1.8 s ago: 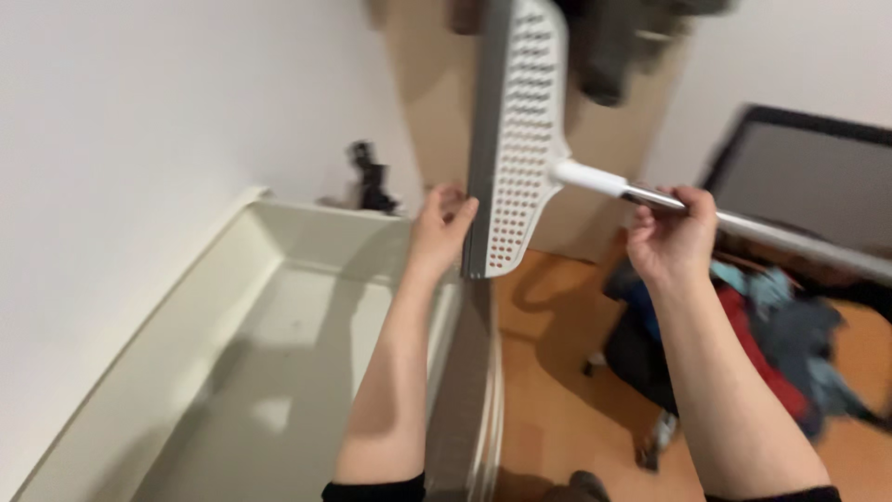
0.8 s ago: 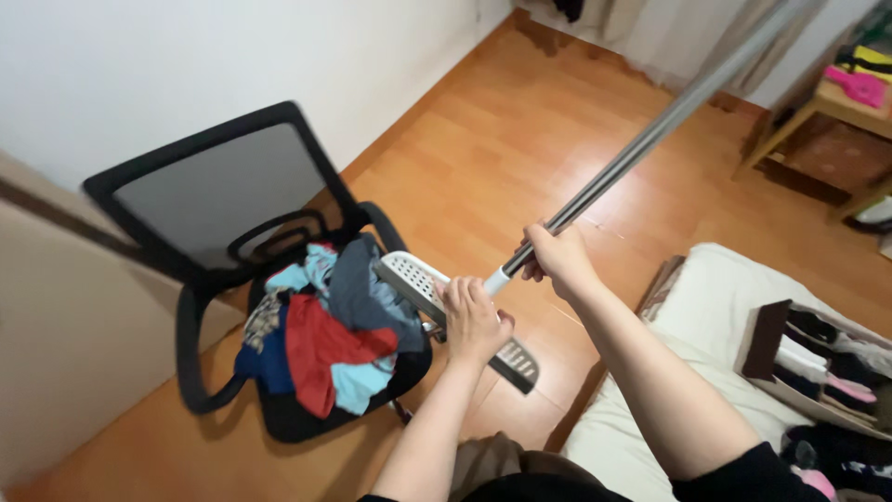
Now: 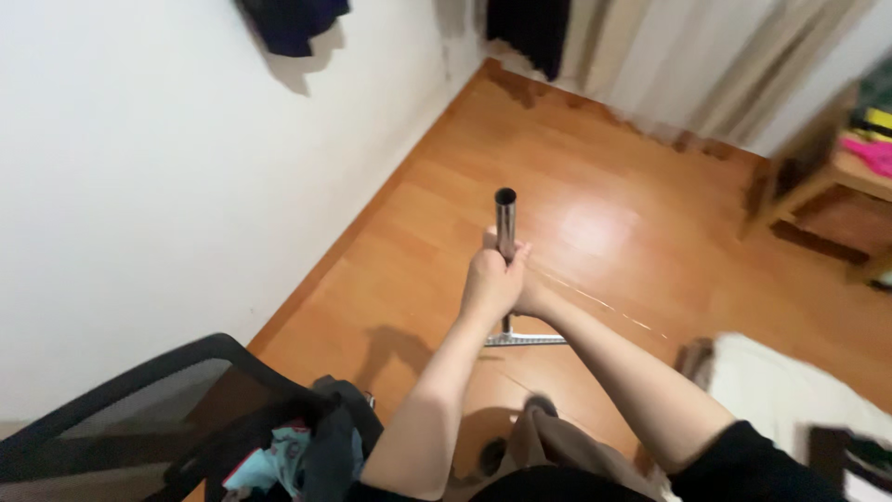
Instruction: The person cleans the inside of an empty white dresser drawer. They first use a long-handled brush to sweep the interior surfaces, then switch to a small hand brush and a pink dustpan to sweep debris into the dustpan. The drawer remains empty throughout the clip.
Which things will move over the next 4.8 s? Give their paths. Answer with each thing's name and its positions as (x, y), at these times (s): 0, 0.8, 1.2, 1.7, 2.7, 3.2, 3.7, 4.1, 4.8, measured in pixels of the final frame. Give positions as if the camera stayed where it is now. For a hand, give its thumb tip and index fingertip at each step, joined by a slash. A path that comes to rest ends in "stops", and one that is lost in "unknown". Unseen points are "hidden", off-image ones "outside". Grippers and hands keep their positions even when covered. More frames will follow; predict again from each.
long-handled broom with white head and metal pole: (506, 272) (441, 182) (439, 204) (438, 216) (390, 248) hidden hidden hidden hidden
pink dustpan: (872, 153) (872, 153) (872, 153) (872, 153) (872, 153) (872, 153) (872, 153) (872, 153) (626, 265)
small orange hand brush: hidden hidden hidden hidden hidden (794, 153) (794, 153) (794, 153) (668, 282)
left hand: (528, 245)/(511, 240) (442, 192)/(435, 193) (444, 218)/(440, 221) (435, 225)/(428, 229) (580, 273)/(578, 274) (573, 303)/(573, 303) (568, 289)/(564, 287) (579, 263)/(578, 255) (590, 260)/(593, 255)
right hand: (487, 284)/(489, 267) (475, 189)/(476, 192) (472, 190)/(475, 193) (475, 194)/(478, 198) (621, 269)/(618, 275) (661, 336)/(652, 338) (641, 321)/(635, 325) (656, 300)/(658, 299) (657, 302)/(667, 301)

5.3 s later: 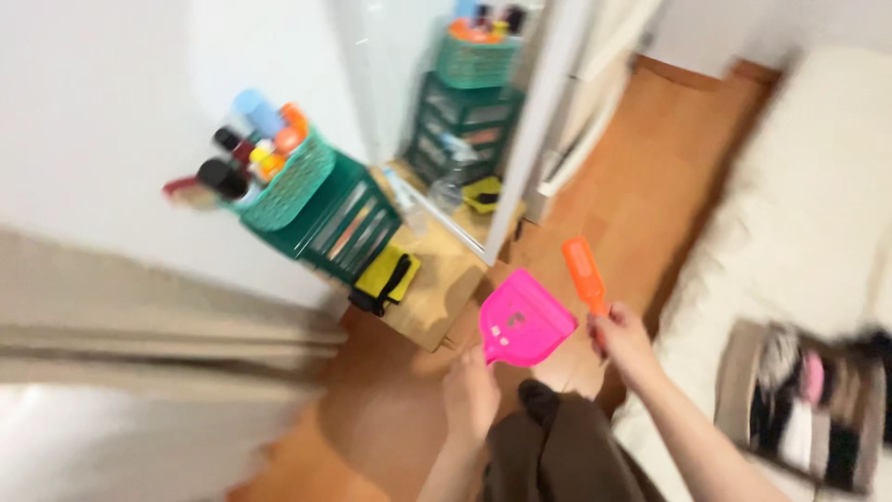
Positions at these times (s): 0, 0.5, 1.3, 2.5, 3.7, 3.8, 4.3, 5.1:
pink dustpan: (523, 322) (688, 384) outside outside hidden hidden outside outside
small orange hand brush: (587, 279) outside outside outside outside outside hidden outside
left hand: (490, 366)/(483, 349) (622, 388)/(627, 366) (748, 473)/(768, 465) outside outside outside outside outside
right hand: (595, 314)/(592, 318) outside outside outside outside outside outside outside

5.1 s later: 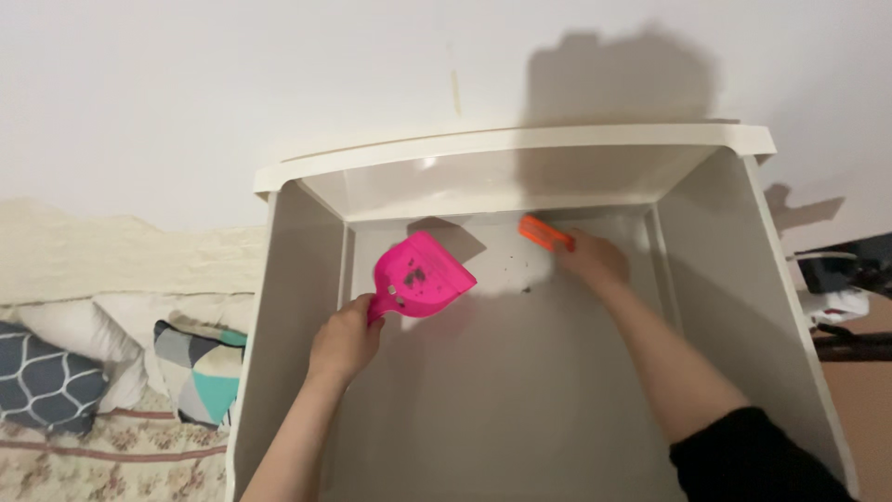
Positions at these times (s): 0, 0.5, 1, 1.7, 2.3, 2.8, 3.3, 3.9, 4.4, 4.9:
pink dustpan: (420, 276) (406, 283) (377, 294) (426, 288) (411, 289) (360, 296) (352, 312) (379, 300) (402, 297) (386, 287)
small orange hand brush: (545, 234) (506, 239) (465, 243) (570, 225) (549, 209) (438, 220) (378, 221) (476, 218) (593, 261) (551, 239)
left hand: (380, 320)/(373, 298) (371, 338)/(361, 316) (352, 353)/(335, 332) (393, 341)/(380, 318) (380, 342)/(368, 321) (335, 360)/(318, 338) (326, 373)/(308, 354) (347, 358)/(336, 341) (368, 349)/(359, 329) (355, 345)/(339, 324)
right hand: (559, 249)/(566, 245) (519, 246)/(525, 240) (479, 249)/(490, 244) (572, 240)/(587, 234) (561, 219)/(571, 218) (448, 227)/(461, 222) (390, 229)/(404, 224) (485, 222)/(487, 235) (574, 271)/(593, 278) (546, 261)/(546, 274)

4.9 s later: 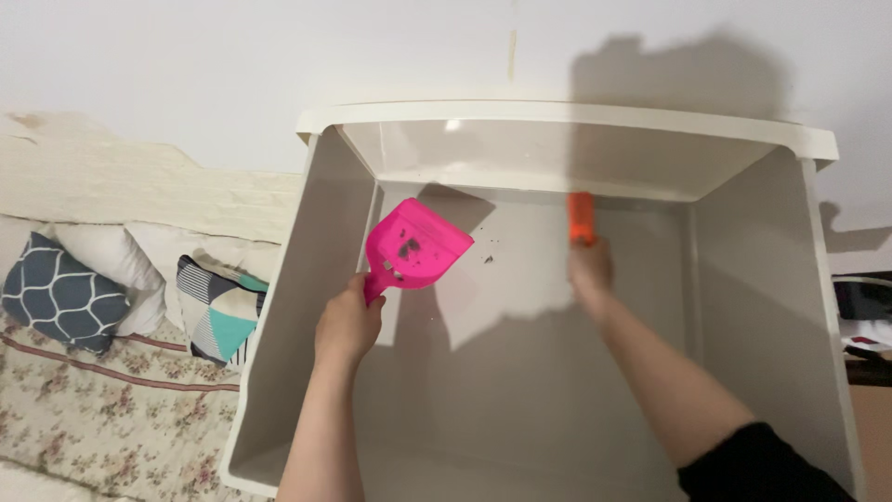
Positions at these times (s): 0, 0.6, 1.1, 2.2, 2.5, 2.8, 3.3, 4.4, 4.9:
pink dustpan: (414, 247) (409, 248) (419, 247) (417, 245) (415, 242) (391, 241) (382, 253) stops
small orange hand brush: (581, 220) (490, 216) (604, 308) (499, 248) (484, 412) (466, 280) (454, 296) (450, 442) (429, 433)
left hand: (379, 299)/(365, 278) (376, 301)/(362, 278) (382, 298)/(374, 278) (382, 298)/(373, 276) (379, 297)/(370, 277) (360, 299)/(344, 276) (348, 312)/(334, 288) stops
right hand: (574, 242)/(572, 255) (500, 224)/(505, 227) (623, 302)/(612, 297) (512, 268)/(519, 258) (498, 411)/(501, 396) (468, 303)/(478, 291) (461, 318)/(471, 309) (477, 427)/(471, 415) (445, 422)/(450, 406)

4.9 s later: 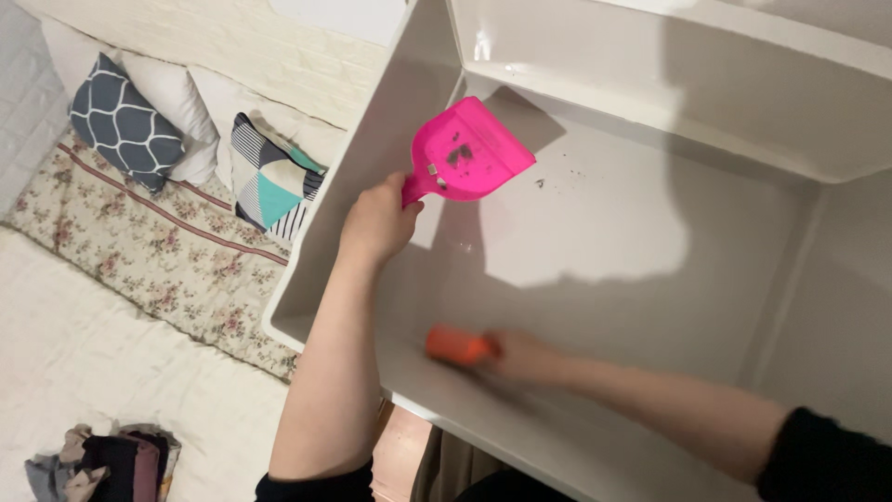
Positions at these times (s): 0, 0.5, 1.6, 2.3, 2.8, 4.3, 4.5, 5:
pink dustpan: (467, 151) (464, 148) (460, 131) (457, 82) (453, 55) (472, 124) (465, 131) (455, 116)
small orange hand brush: (461, 347) (422, 314) hidden (446, 191) (485, 159) (492, 202) (532, 176) (524, 181)
left hand: (420, 205)/(411, 179) (418, 202)/(407, 175) (412, 189)/(401, 159) (418, 157)/(400, 122) (413, 132)/(394, 93) (425, 175)/(412, 148) (419, 188)/(403, 160) (408, 178)/(391, 148)
right hand: (480, 342)/(486, 329) (446, 311)/(444, 304) (487, 182)/(490, 176) (446, 186)/(439, 191) (468, 177)/(463, 180) (493, 214)/(500, 204) (530, 191)/(536, 190) (525, 202)/(538, 195)

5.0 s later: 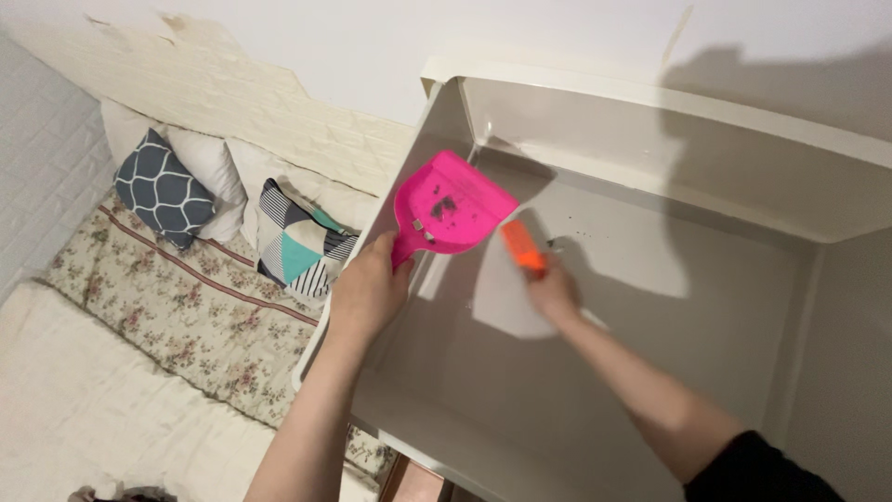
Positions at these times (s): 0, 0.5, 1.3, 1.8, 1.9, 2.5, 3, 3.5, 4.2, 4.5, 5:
pink dustpan: (450, 205) (474, 219) (489, 290) (497, 293) (503, 291) (512, 285) (515, 287) (512, 284) (507, 299) (508, 299) (496, 300)
small orange hand brush: (525, 248) (558, 238) (580, 210) (590, 219) (575, 236) (569, 234) (549, 260) (626, 230) (537, 269) (540, 272) (523, 258)
left hand: (409, 260)/(394, 233) (431, 275)/(414, 249) (433, 313)/(439, 299) (450, 320)/(452, 306) (459, 321)/(458, 305) (475, 319)/(471, 299) (479, 319)/(474, 299) (476, 314)/(472, 295) (472, 340)/(467, 310) (474, 340)/(468, 310) (460, 349)/(453, 307)
right hand: (526, 268)/(539, 261) (548, 256)/(556, 258) (595, 225)/(599, 207) (600, 234)/(607, 215) (590, 245)/(595, 226) (571, 255)/(580, 244) (559, 270)/(569, 251) (628, 250)/(639, 244) (547, 278)/(553, 275) (551, 279)/(556, 274) (532, 263)/(542, 262)

